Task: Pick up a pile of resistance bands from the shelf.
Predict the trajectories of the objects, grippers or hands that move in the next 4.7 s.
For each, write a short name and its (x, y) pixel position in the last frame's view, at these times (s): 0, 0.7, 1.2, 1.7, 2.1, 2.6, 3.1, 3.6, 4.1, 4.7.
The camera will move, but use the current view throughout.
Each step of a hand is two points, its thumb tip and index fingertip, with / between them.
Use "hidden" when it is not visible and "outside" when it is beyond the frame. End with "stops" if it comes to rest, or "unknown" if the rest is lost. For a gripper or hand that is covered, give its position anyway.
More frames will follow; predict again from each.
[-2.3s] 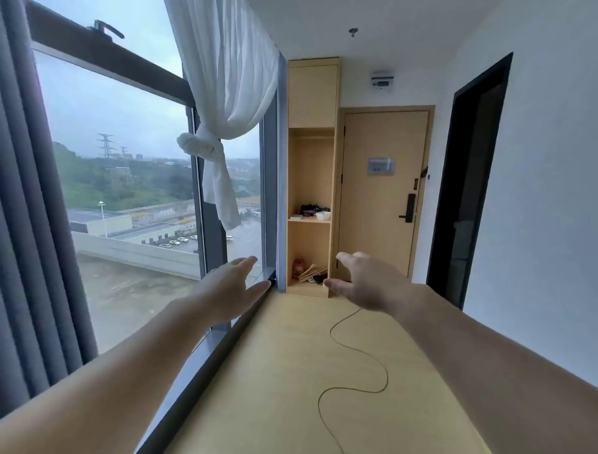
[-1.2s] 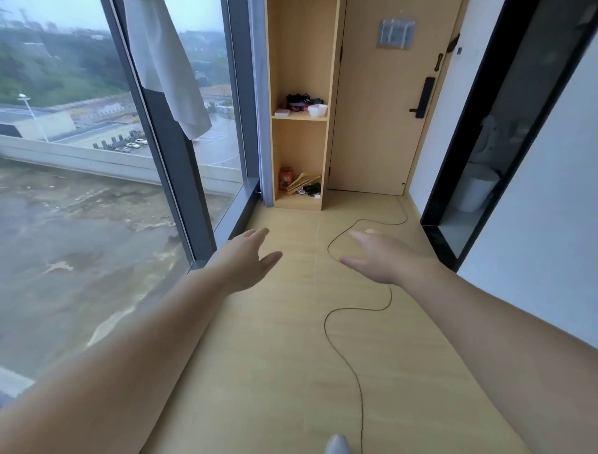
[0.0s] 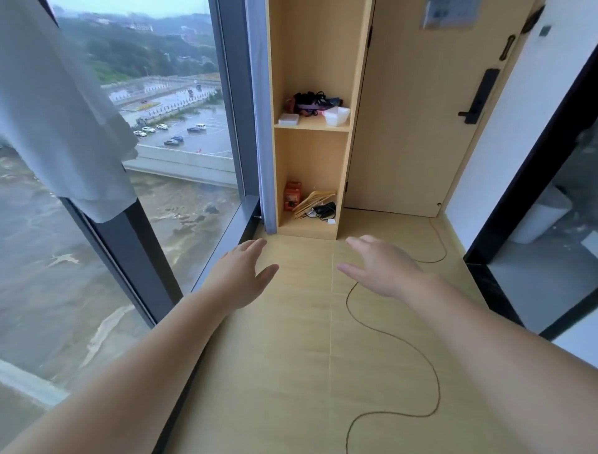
left hand: (276, 260)/(265, 234) (281, 178)/(276, 165) (300, 148)/(294, 141) (294, 128)/(291, 122) (292, 119)/(290, 113) (300, 108)/(297, 103) (306, 106)/(302, 103) (303, 100)/(303, 96) (301, 103)/(298, 100) (305, 115)/(304, 102)
right hand: (338, 260)/(346, 236) (320, 180)/(326, 170) (328, 149)/(331, 146) (317, 131)/(321, 130) (313, 119)/(318, 116) (318, 111)/(321, 108) (322, 109)/(324, 107) (314, 103)/(318, 101) (312, 99)/(314, 95) (312, 106)/(312, 103)

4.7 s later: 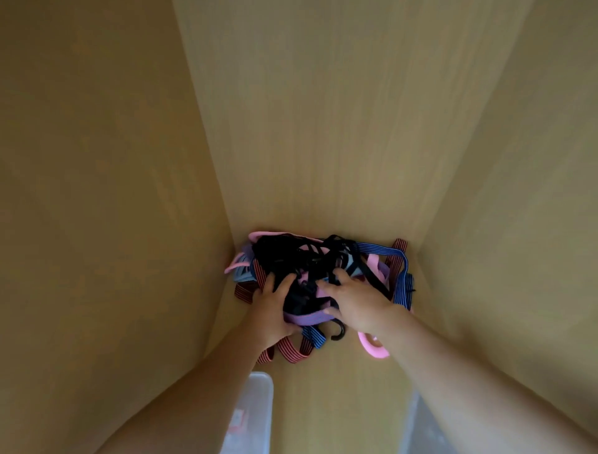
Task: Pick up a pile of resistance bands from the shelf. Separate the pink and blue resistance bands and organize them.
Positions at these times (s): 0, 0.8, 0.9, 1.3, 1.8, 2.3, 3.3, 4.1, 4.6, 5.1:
tangled pile of resistance bands and straps: (318, 281) (359, 288) (350, 285) (357, 289) (354, 288) (360, 292) (359, 301) (417, 298) (443, 323) (443, 323)
bunch of blue and pink resistance bands: hidden hidden hidden hidden hidden hidden (307, 238) (387, 122) (401, 71) (377, 132)
left hand: (300, 330)/(292, 272) (355, 314)/(366, 278) (338, 310)/(349, 275) (270, 294)/(283, 277) (277, 304)/(283, 287) (291, 308)/(293, 289) (298, 217)/(296, 206) (367, 119)/(346, 97) (422, 48)/(423, 64) (368, 31)/(388, 29)
right hand: (324, 305)/(319, 279) (389, 271)/(389, 267) (377, 270)/(378, 259) (296, 308)/(301, 253) (330, 278)/(324, 263) (396, 257)/(394, 240) (307, 239)/(304, 225) (385, 45)/(387, 60) outside (374, 8)/(381, 2)

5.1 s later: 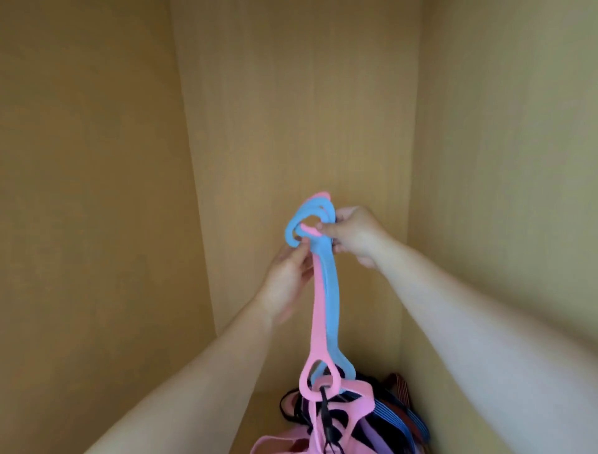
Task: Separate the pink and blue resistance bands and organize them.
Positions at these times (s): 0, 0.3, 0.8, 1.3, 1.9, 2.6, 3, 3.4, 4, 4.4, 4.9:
tangled pile of resistance bands and straps: (360, 418) (360, 418) (360, 418) (360, 418) (360, 418) (360, 445) (368, 441) (369, 435) (332, 453) stops
bunch of blue and pink resistance bands: (325, 290) (303, 309) (285, 288) (297, 280) (303, 279) (304, 279) (296, 284) (301, 286) (285, 282) (260, 309) (256, 341)
left hand: (311, 240)/(323, 237) (296, 253)/(308, 251) (253, 216)/(262, 219) (257, 218)/(266, 223) (282, 204)/(282, 207) (282, 204)/(282, 208) (278, 210)/(276, 213) (278, 218)/(281, 221) (273, 212)/(277, 213) (249, 217)/(256, 223) (240, 269)/(253, 266)
right hand: (314, 228)/(316, 228) (303, 264)/(301, 266) (300, 346)/(297, 348) (322, 296)/(323, 301) (309, 367)/(310, 349) (314, 411)/(310, 406) (293, 395)/(304, 407) (298, 386)/(304, 390) (280, 303)/(281, 287) (277, 268)/(276, 260) (249, 252)/(245, 245)

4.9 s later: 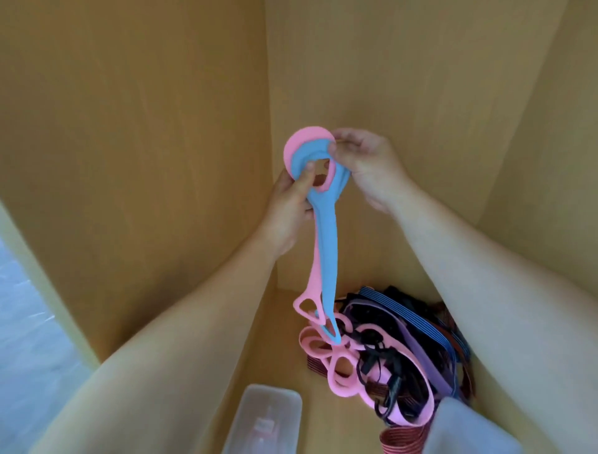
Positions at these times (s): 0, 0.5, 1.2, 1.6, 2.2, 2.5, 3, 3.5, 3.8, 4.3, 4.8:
bunch of blue and pink resistance bands: (324, 236) (307, 256) (297, 252) (289, 250) (298, 259) (302, 261) (316, 306) stops
pink figure-eight resistance band: (336, 346) (336, 346) (336, 346) (336, 346) (336, 346) (334, 345) (333, 329) (347, 289) (338, 283) (309, 291) (321, 283)
pink figure-eight resistance band: (416, 367) (416, 367) (416, 367) (416, 367) (416, 367) (416, 367) (416, 367) (416, 367) (416, 367) (416, 367) (411, 352)
left hand: (317, 163)/(329, 162) (311, 187)/(329, 203) (290, 298)/(285, 278) (290, 311)/(281, 289) (297, 325)/(294, 331) (298, 318)/(294, 324) (329, 349)/(331, 343) (333, 318)/(328, 313) (345, 260)/(345, 230) (338, 252)/(332, 261) (334, 241)/(337, 245)
right hand: (326, 148)/(324, 138) (327, 174)/(322, 173) (305, 200)/(303, 197) (290, 236)/(292, 233) (295, 291)/(292, 294) (320, 312)/(319, 307) (347, 290)/(345, 292) (357, 234)/(352, 231) (344, 230)/(341, 234) (369, 315)/(372, 323) (378, 317)/(388, 303)

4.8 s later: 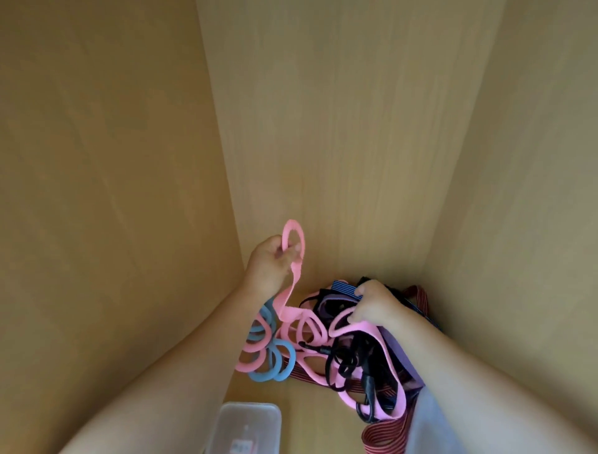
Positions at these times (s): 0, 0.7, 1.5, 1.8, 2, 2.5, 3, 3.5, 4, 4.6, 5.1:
pink figure-eight resistance band: (288, 290) (324, 270) (274, 232) (245, 244) (243, 259) (251, 247) (306, 221) (340, 196) (375, 212) (333, 203) (248, 215)
pink figure-eight resistance band: (385, 356) (360, 287) (265, 230) (240, 242) (242, 256) (250, 244) (307, 217) (341, 193) (370, 212) (329, 202) (248, 215)
pink figure-eight resistance band: hidden hidden (317, 346) (317, 346) (303, 346) (334, 304) (420, 150) (385, 214) (361, 213) (323, 203) (251, 215)
left hand: (297, 244)/(300, 248) (304, 196)/(327, 195) (244, 136)/(258, 146) (218, 168)/(234, 177) (217, 182)/(233, 192) (226, 171)/(242, 181) (275, 119)/(296, 136) (308, 94)/(338, 92) (309, 99)/(344, 97) (326, 231)/(332, 221) (239, 222)/(252, 207)
right hand: (351, 317)/(360, 300) (337, 212)/(344, 186) (315, 275)/(313, 278) (306, 308)/(297, 301) (294, 323)/(288, 311) (317, 259)/(307, 258) (459, 54)/(450, 30) (364, 73)/(358, 57) (349, 84)/(346, 62) (337, 78)/(334, 64) (318, 210)/(300, 180)

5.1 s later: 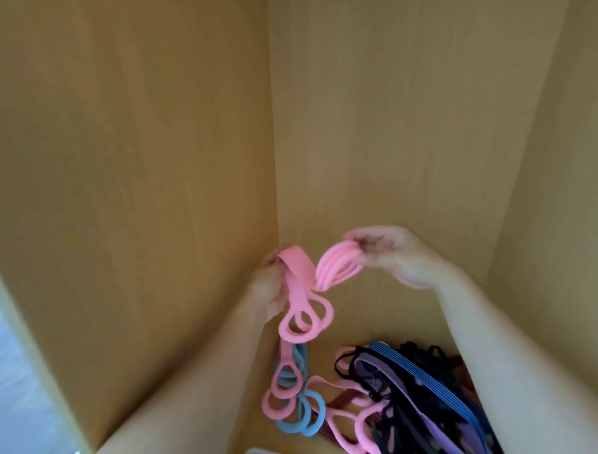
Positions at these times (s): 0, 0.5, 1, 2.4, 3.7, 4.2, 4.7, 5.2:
pink figure-eight resistance band: (297, 267) (319, 289) (293, 331) (295, 391) stops
pink figure-eight resistance band: (297, 267) (322, 289) (295, 331) (295, 391) stops
pink figure-eight resistance band: (299, 267) (326, 289) (297, 330) (295, 390) stops
pink figure-eight resistance band: (335, 384) (335, 384) (335, 384) (332, 376) (344, 301) (326, 330) (326, 356) (338, 325)
pink figure-eight resistance band: hidden hidden hidden hidden (372, 427) (372, 427) (362, 426) (402, 363)
left hand: (284, 267)/(297, 255) (309, 260)/(323, 244) (289, 302)/(298, 295) (307, 365)/(321, 355) (339, 237)/(340, 245) (320, 290)/(320, 298) (322, 319)/(324, 324) (330, 283)/(334, 283)
right hand: (357, 265)/(342, 237) (334, 285)/(326, 273) (296, 323)/(293, 323) (345, 371)/(344, 377) (375, 262)/(376, 261) (350, 368)/(357, 382) (366, 429)/(364, 431) (408, 305)/(395, 303)

